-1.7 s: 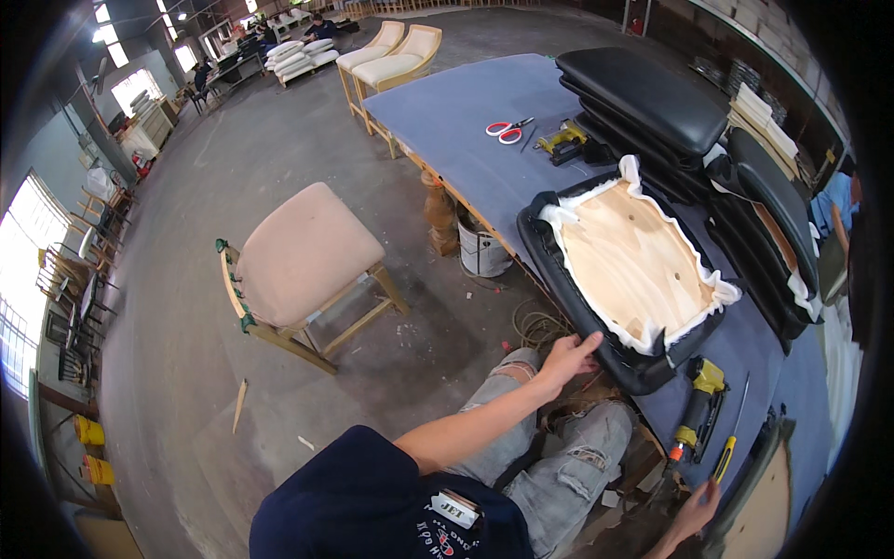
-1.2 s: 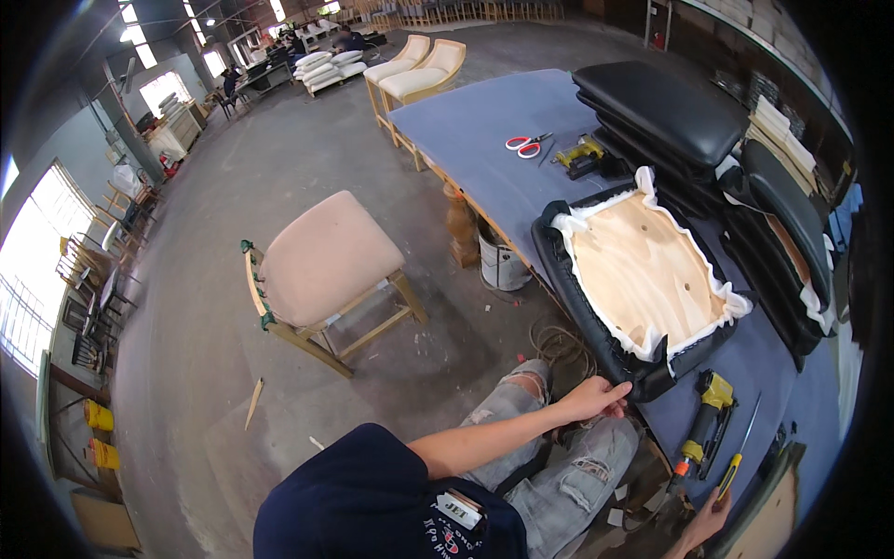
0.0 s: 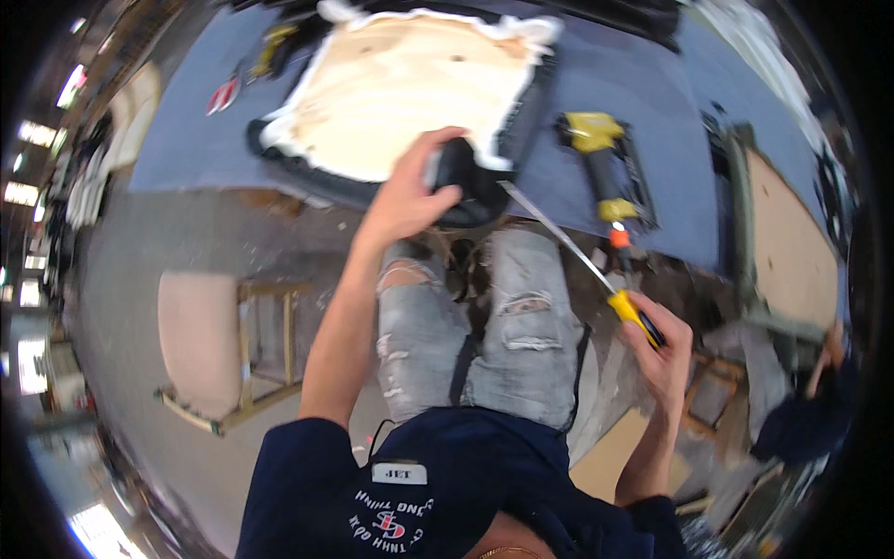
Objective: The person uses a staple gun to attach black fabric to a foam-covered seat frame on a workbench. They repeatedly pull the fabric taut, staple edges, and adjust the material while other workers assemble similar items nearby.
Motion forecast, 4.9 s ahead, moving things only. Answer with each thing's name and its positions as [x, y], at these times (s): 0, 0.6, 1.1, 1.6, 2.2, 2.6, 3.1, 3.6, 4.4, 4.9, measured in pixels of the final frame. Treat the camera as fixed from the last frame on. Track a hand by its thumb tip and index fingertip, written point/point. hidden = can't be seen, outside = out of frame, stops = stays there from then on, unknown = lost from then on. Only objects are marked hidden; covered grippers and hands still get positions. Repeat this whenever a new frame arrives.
plywood seat with white padding and black cover: [402, 101] [403, 88] [389, 92] [393, 93] [391, 92] [391, 94] [394, 94] [392, 93] [415, 100] [442, 95]
long yellow-handled screwdriver: [615, 295] [611, 268] [567, 293] [598, 279] [584, 284] [583, 284] [577, 286] [576, 286] [553, 299] [660, 332]
left hand: [457, 190]/[463, 131] [466, 190]/[480, 138] [468, 195]/[487, 144] [470, 195]/[488, 147] [473, 195]/[493, 150] [491, 197]/[498, 154] [487, 195]/[501, 152] [487, 195]/[499, 152] [466, 194]/[477, 141] [466, 193]/[462, 124]
right hand: [625, 323]/[632, 292] [637, 298]/[631, 265] [577, 316]/[580, 299] [609, 304]/[608, 285] [589, 306]/[592, 291] [587, 302]/[586, 292] [588, 313]/[595, 297] [586, 309]/[583, 298] [576, 306]/[552, 320] [612, 307]/[623, 286]

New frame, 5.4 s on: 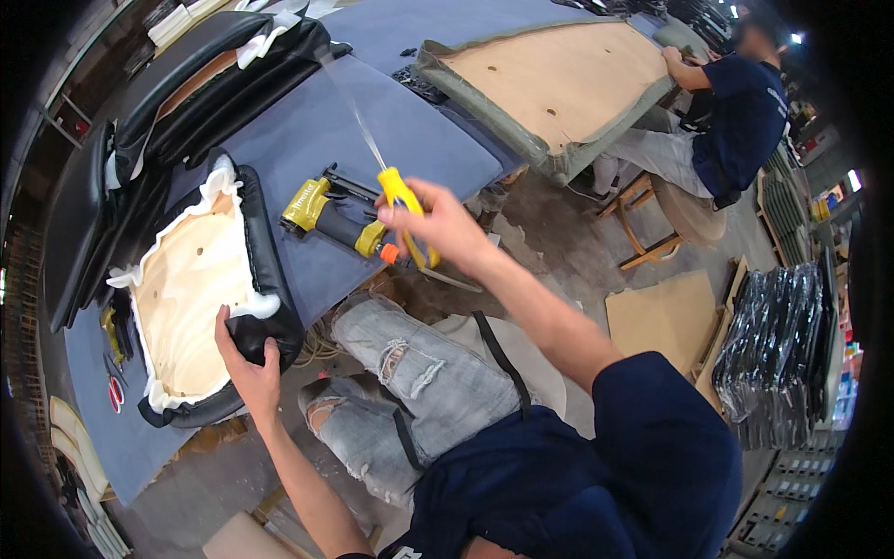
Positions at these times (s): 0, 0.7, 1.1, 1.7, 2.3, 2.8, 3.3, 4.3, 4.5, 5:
plywood seat with white padding and black cover: [199, 302] [198, 303] [196, 303] [208, 297] [219, 314] [219, 317] [222, 324] [214, 306] [220, 316] [230, 326]
long yellow-handled screwdriver: [386, 170] [419, 147] stops
yellow pneumatic staple gun: [332, 217] [337, 209] [330, 180] [386, 212] [355, 317] [339, 298] [367, 314] [388, 302] [376, 311] [356, 307]
right hand: [384, 217]/[384, 206] [341, 258]/[321, 216] [352, 209]/[334, 159] [385, 239]/[386, 212] [377, 336]/[346, 294] [358, 321]/[335, 290] [386, 336]/[350, 297] [399, 325]/[370, 284] [392, 331]/[358, 293] [377, 331]/[342, 295]

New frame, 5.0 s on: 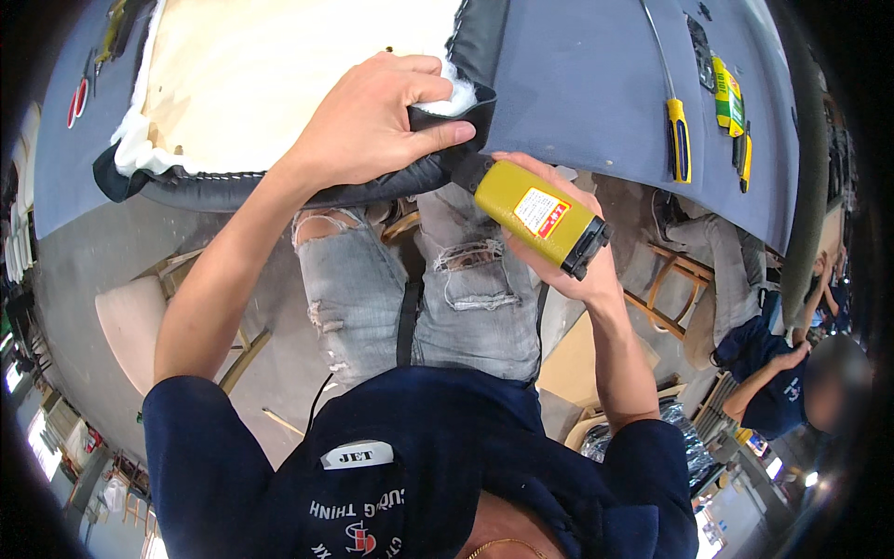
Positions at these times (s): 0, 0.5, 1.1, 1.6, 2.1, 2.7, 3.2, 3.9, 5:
plywood seat with white padding and black cover: [293, 73] [292, 46] [306, 44] outside [311, 0] outside [293, 45] [298, 44] [295, 36]
yellow pneumatic staple gun: [534, 212] [535, 222] [508, 209] [487, 185] [497, 199] [544, 182] [563, 229] [517, 212] [543, 219]
left hand: [470, 138]/[421, 111] [448, 136]/[400, 115] [430, 148]/[409, 126] [416, 87]/[411, 73] [431, 115]/[378, 100] [463, 130]/[404, 108] [453, 116]/[392, 108] [454, 123]/[393, 116] [444, 116]/[399, 114]
right hand: [509, 240]/[501, 159] [521, 254]/[511, 171] [509, 256]/[492, 171] [493, 228]/[499, 151] [496, 236]/[499, 161] [534, 211]/[549, 149] [536, 250]/[546, 177] [513, 243]/[498, 162] [523, 251]/[526, 165]

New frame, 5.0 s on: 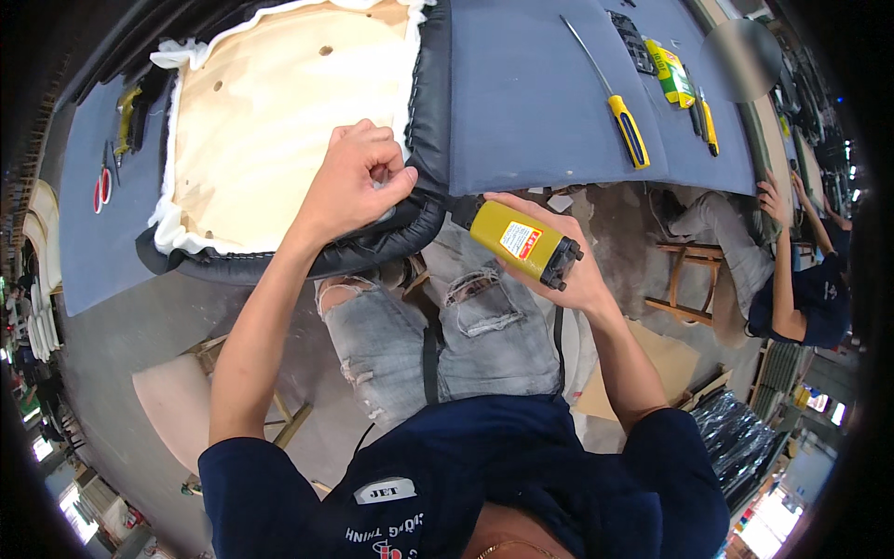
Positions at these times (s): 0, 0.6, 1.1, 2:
plywood seat with white padding and black cover: [291, 133] [291, 129] [264, 142] [222, 178]
yellow pneumatic staple gun: [520, 239] [500, 201] [566, 120] [537, 117]
left hand: [417, 175]/[383, 181] [417, 164]/[391, 169] [384, 170]/[376, 157] [371, 178]/[279, 125]
right hand: [508, 269]/[491, 197] [505, 232]/[463, 179] [550, 138]/[544, 75] [577, 115]/[568, 94]

